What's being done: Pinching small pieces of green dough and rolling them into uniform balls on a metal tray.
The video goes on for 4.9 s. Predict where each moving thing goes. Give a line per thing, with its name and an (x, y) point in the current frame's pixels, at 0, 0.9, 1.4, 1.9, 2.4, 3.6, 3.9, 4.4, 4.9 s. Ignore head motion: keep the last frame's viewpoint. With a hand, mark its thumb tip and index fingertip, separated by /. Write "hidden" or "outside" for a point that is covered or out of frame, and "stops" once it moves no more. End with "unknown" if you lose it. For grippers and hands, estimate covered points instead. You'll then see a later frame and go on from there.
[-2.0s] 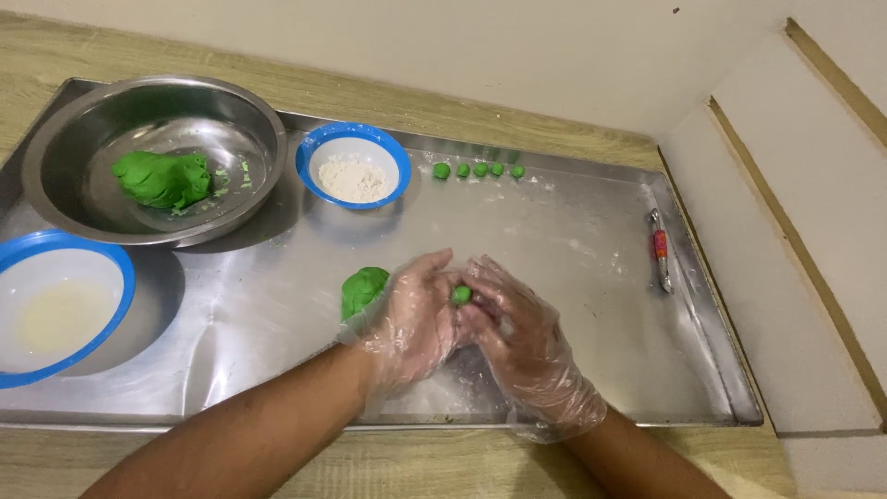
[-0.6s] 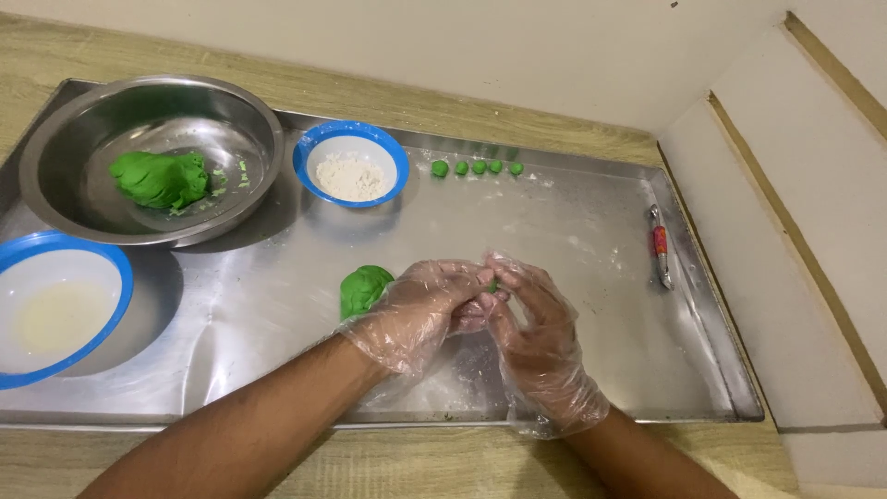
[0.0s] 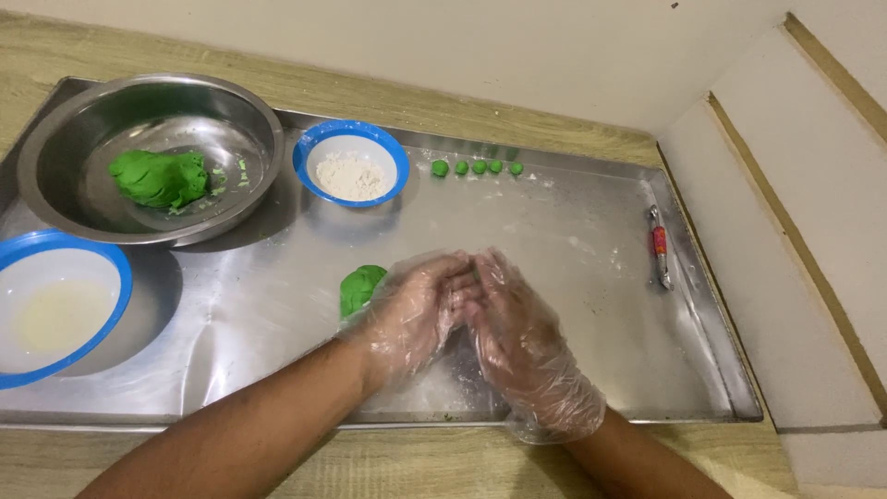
left hand: (470, 248)/(476, 260) (424, 240)/(478, 267) (445, 248)/(493, 284) (489, 269)/(492, 282) (500, 270)/(500, 285) (431, 239)/(493, 270) (410, 234)/(479, 248) (435, 242)/(498, 277) (503, 267)/(502, 281)
right hand: (484, 306)/(475, 276) (464, 325)/(470, 266) (477, 299)/(484, 269) (470, 303)/(490, 263) (479, 300)/(487, 277) (464, 325)/(482, 263) (450, 348)/(455, 282) (477, 301)/(486, 260) (476, 297)/(494, 273)

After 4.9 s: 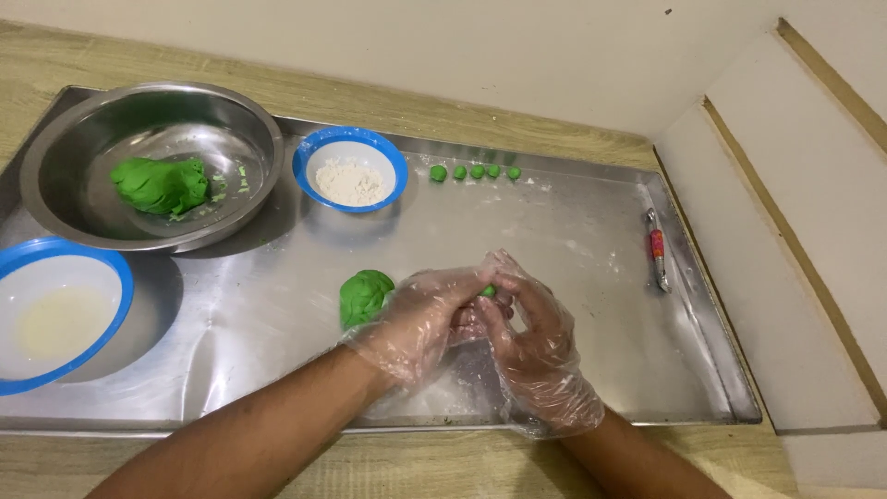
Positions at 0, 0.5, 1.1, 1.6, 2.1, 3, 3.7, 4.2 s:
left hand: (502, 270)/(501, 284) (485, 269)/(498, 277) (443, 245)/(496, 269) (423, 244)/(485, 266) (448, 251)/(500, 289) (495, 275)/(495, 281) (488, 328)/(505, 293) (482, 317)/(500, 288)
right hand: (475, 300)/(493, 276) (486, 290)/(493, 269) (464, 333)/(455, 296) (463, 327)/(477, 269) (463, 332)/(469, 276) (471, 306)/(487, 264) (546, 268)/(468, 277) (564, 270)/(485, 267)

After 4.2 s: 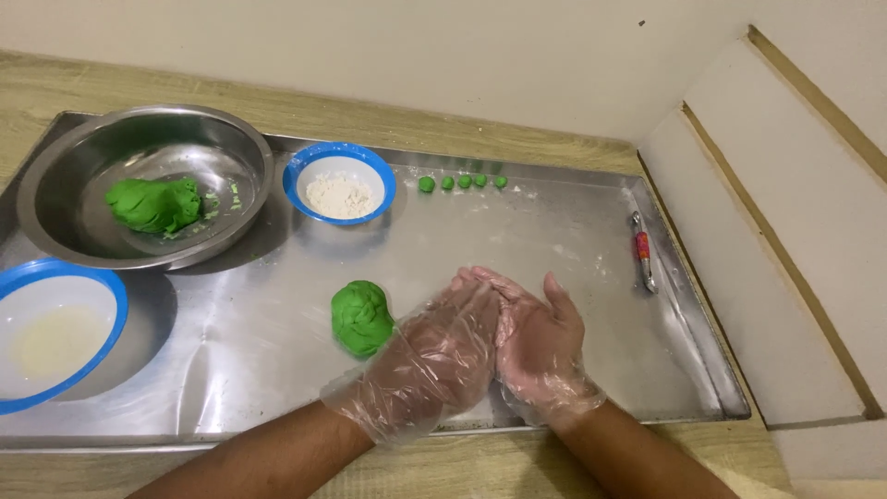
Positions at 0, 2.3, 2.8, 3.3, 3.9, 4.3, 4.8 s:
left hand: (469, 322)/(485, 293) (453, 315)/(483, 295) (508, 381)/(509, 297) (496, 373)/(511, 317) (486, 328)/(496, 295) (486, 318)/(490, 293) (483, 293)/(502, 297)
right hand: (546, 273)/(471, 273) (551, 272)/(474, 273) (534, 271)/(452, 281) (555, 268)/(474, 270) (520, 275)/(470, 282) (529, 309)/(477, 291) (488, 292)/(481, 270)

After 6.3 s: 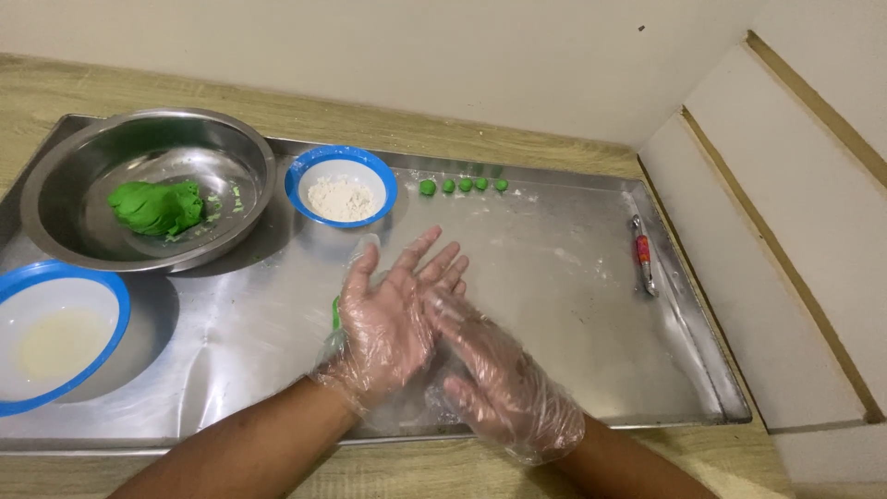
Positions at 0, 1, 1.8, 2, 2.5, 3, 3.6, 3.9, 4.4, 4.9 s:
small green dough ball: hidden (448, 323) (482, 305) (490, 306) (484, 302) (480, 299) (488, 293) hidden hidden hidden
left hand: (373, 245)/(439, 230) (387, 245)/(455, 237) (483, 290)/(507, 304) (489, 293)/(503, 307) (484, 292)/(502, 303) (478, 284)/(502, 308) (467, 286)/(483, 285) (491, 341)/(492, 287) (481, 339)/(480, 298) (494, 349)/(503, 304)
right hand: (442, 375)/(431, 301) (446, 327)/(455, 295) (468, 304)/(481, 280) (482, 300)/(487, 280) (474, 305)/(488, 277) (469, 308)/(482, 280) (480, 296)/(483, 277) (488, 288)/(483, 306) (508, 286)/(465, 288) (516, 285)/(462, 291)

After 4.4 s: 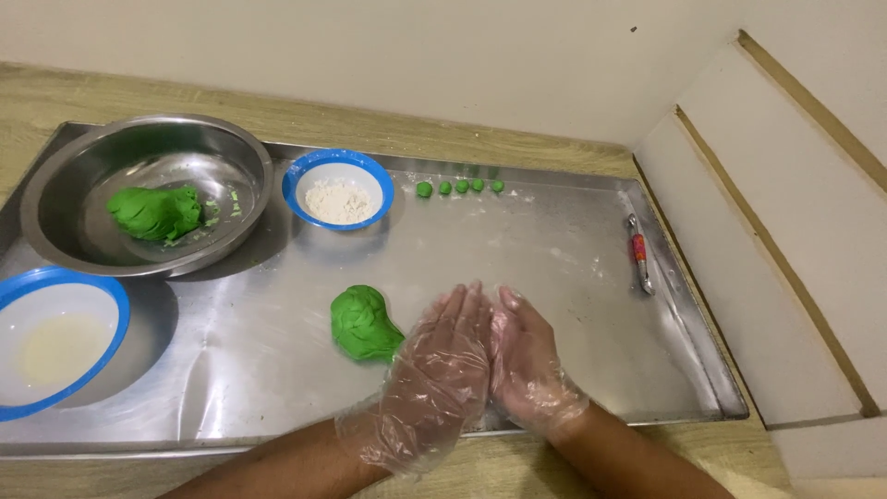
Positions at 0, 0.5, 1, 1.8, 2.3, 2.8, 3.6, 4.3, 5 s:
left hand: (479, 341)/(477, 299) (492, 350)/(499, 305) (498, 373)/(499, 311) (489, 358)/(489, 302) (503, 364)/(498, 305) (490, 348)/(491, 296) (492, 349)/(492, 295) (502, 365)/(496, 296) (490, 362)/(500, 314)
right hand: (504, 287)/(462, 289) (512, 285)/(458, 292) (525, 284)/(469, 293) (521, 282)/(451, 299) (545, 285)/(476, 282) (532, 285)/(449, 293) (539, 281)/(460, 282) (536, 283)/(452, 286) (524, 282)/(460, 294)

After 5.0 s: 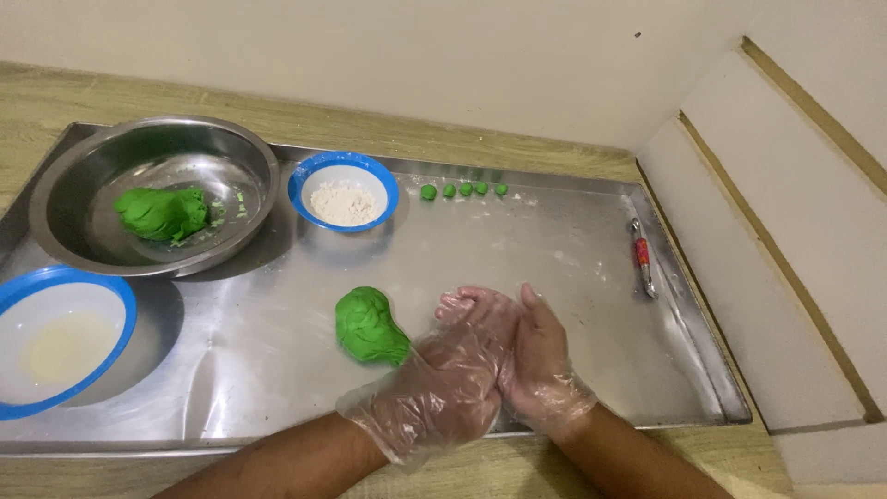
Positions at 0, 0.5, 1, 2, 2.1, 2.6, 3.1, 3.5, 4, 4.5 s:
small green dough ball: hidden (476, 296) hidden hidden hidden (480, 306) (488, 284) (508, 287) (424, 273) hidden
left hand: (493, 361)/(503, 314) (451, 295)/(491, 296) (424, 278)/(490, 288) (478, 297)/(487, 304) (484, 297)/(494, 304) (474, 295)/(496, 305) (425, 309)/(427, 296) (391, 376)/(395, 346) (388, 313)/(420, 264) (422, 331)/(456, 270)
right hand: (527, 282)/(463, 295) (479, 282)/(482, 276) (450, 378)/(436, 298) (476, 318)/(480, 282) (474, 316)/(476, 293) (472, 311)/(476, 281) (486, 299)/(484, 272) (504, 298)/(502, 272) (417, 280)/(415, 264) (477, 281)/(438, 260)

